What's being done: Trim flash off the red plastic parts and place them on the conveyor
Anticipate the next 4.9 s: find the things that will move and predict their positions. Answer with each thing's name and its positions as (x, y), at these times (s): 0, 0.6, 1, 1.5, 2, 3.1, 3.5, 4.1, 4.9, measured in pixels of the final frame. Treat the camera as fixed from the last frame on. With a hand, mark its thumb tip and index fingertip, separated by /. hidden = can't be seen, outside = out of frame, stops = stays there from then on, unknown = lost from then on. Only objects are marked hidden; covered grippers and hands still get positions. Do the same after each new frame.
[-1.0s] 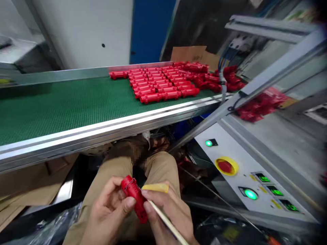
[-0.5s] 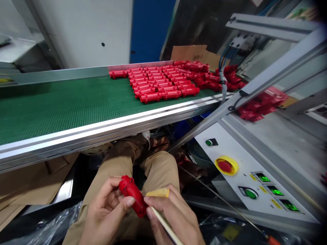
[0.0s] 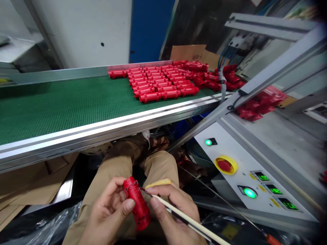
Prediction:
red plastic cylindrical part: (136, 203) (136, 202) (134, 199) (135, 198) (132, 197) (126, 202) (126, 212) (125, 214) (126, 217)
cream utility knife: (184, 217) (183, 220) (176, 222) (169, 223) (155, 225) (198, 201) (177, 185) (172, 186) (171, 187)
left hand: (136, 196)/(133, 187) (140, 197)/(133, 189) (134, 191)/(129, 185) (137, 195)/(132, 187) (135, 193)/(128, 186) (132, 182)/(137, 177) (138, 191)/(142, 189) (137, 192)/(141, 192) (141, 195)/(143, 194)
right hand: (153, 200)/(148, 194) (153, 200)/(147, 196) (154, 207)/(149, 198) (151, 209)/(144, 200) (145, 209)/(138, 198) (161, 202)/(155, 198) (148, 205)/(145, 204) (146, 211)/(142, 210) (148, 212)/(140, 214)

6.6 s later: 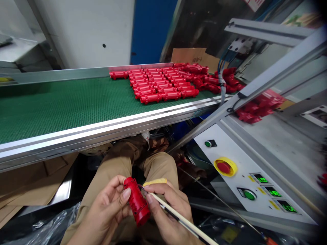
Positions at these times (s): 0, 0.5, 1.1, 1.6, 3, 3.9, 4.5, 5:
red plastic cylindrical part: (136, 201) (135, 203) (132, 207) (136, 202) (136, 203) (135, 201) (138, 197) (136, 198)
cream utility knife: (180, 218) (178, 198) (167, 194) (173, 225) (166, 228) (183, 220) (178, 223) (175, 229)
left hand: (135, 187)/(132, 187) (134, 186)/(132, 184) (132, 189)/(134, 183) (132, 191)/(131, 184) (133, 192)/(131, 185) (134, 191)/(131, 183) (129, 188)/(141, 186) (137, 200)/(129, 186)
right hand: (150, 198)/(145, 191) (150, 191)/(147, 189) (162, 191)/(156, 195) (153, 210)/(146, 200) (149, 217)/(144, 203) (156, 206)/(151, 196) (150, 205)/(146, 193) (148, 210)/(142, 201)

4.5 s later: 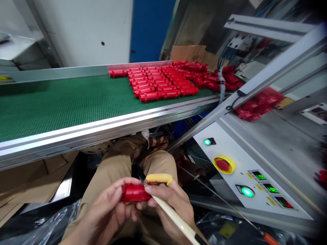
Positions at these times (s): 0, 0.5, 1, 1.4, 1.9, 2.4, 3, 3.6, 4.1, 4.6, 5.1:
red plastic cylindrical part: (136, 193) (135, 195) (134, 197) (133, 198) (133, 200) (134, 200) (138, 200) (138, 200) (128, 198) (123, 187) (122, 190)
cream utility knife: (176, 218) (172, 223) (169, 223) (164, 225) (166, 226) (164, 223) (184, 216) (190, 200) (174, 194) (170, 223) (166, 223)
left hand: (128, 185)/(140, 182) (136, 196)/(128, 183) (137, 198)/(131, 186) (138, 199)/(129, 188) (138, 201)/(131, 192) (140, 202)/(132, 191) (136, 198)/(130, 187) (131, 193)/(133, 181) (136, 202)/(131, 185) (133, 191)/(126, 178) (133, 193)/(126, 181)
right hand: (149, 201)/(145, 189) (147, 206)/(140, 197) (148, 209)/(140, 199) (148, 205)/(141, 200) (148, 212)/(140, 203) (147, 211)/(142, 202) (158, 203)/(152, 194) (188, 202)/(179, 196) (147, 192)/(147, 203) (154, 209)/(146, 196) (152, 209)/(144, 198)

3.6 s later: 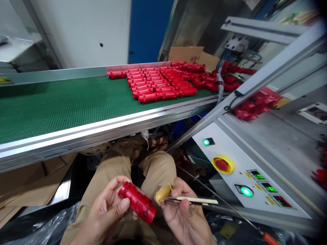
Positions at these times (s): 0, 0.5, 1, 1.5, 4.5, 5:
red plastic cylindrical part: (137, 202) (127, 199) (122, 189) (121, 192) (119, 77) (119, 77)
red plastic cylindrical part: hidden hidden hidden hidden (164, 171) (155, 179)
cream utility knife: (189, 201) (174, 196) (169, 224) (165, 225) (208, 183) (192, 207)
left hand: (131, 195)/(132, 183) (135, 204)/(130, 187) (132, 193)/(125, 180) (132, 195)/(126, 183) (166, 174)/(162, 170) (145, 172)/(141, 180)
right hand: (187, 204)/(178, 197) (146, 194)/(147, 204) (153, 210)/(145, 197) (152, 210)/(143, 200) (181, 168)/(176, 176) (167, 181)/(165, 191)

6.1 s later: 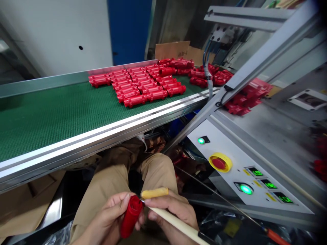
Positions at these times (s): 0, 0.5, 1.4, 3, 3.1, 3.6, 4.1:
red plastic cylindrical part: (131, 216) (129, 218) (132, 202) (132, 204) (130, 207) (125, 222) (123, 222)
cream utility knife: (179, 225) (177, 226) hidden (230, 226) (202, 223) (172, 234) (164, 239)
left hand: (134, 192)/(140, 207) (134, 194)/(139, 210) (135, 206)/(130, 195) (131, 195)/(136, 192) (129, 194)/(137, 193) (127, 191)/(134, 211) (124, 193)/(132, 211)

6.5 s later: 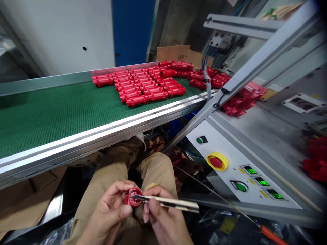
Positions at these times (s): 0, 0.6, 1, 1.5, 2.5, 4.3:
red plastic cylindrical part: (133, 197) (132, 197) (132, 198) (131, 198) (119, 207) (126, 198)
cream utility knife: (168, 202) (167, 222) (167, 223) (167, 219) (174, 222) (168, 195)
left hand: (132, 203)/(130, 188) (132, 203)/(130, 188) (131, 203)/(129, 189) (130, 200)/(131, 187) (122, 184)/(128, 201) (125, 181)/(133, 189)
right hand: (152, 199)/(146, 196) (146, 220)/(142, 205) (144, 219)/(141, 207) (151, 206)/(148, 196) (140, 234)/(138, 217) (145, 189)/(148, 203)

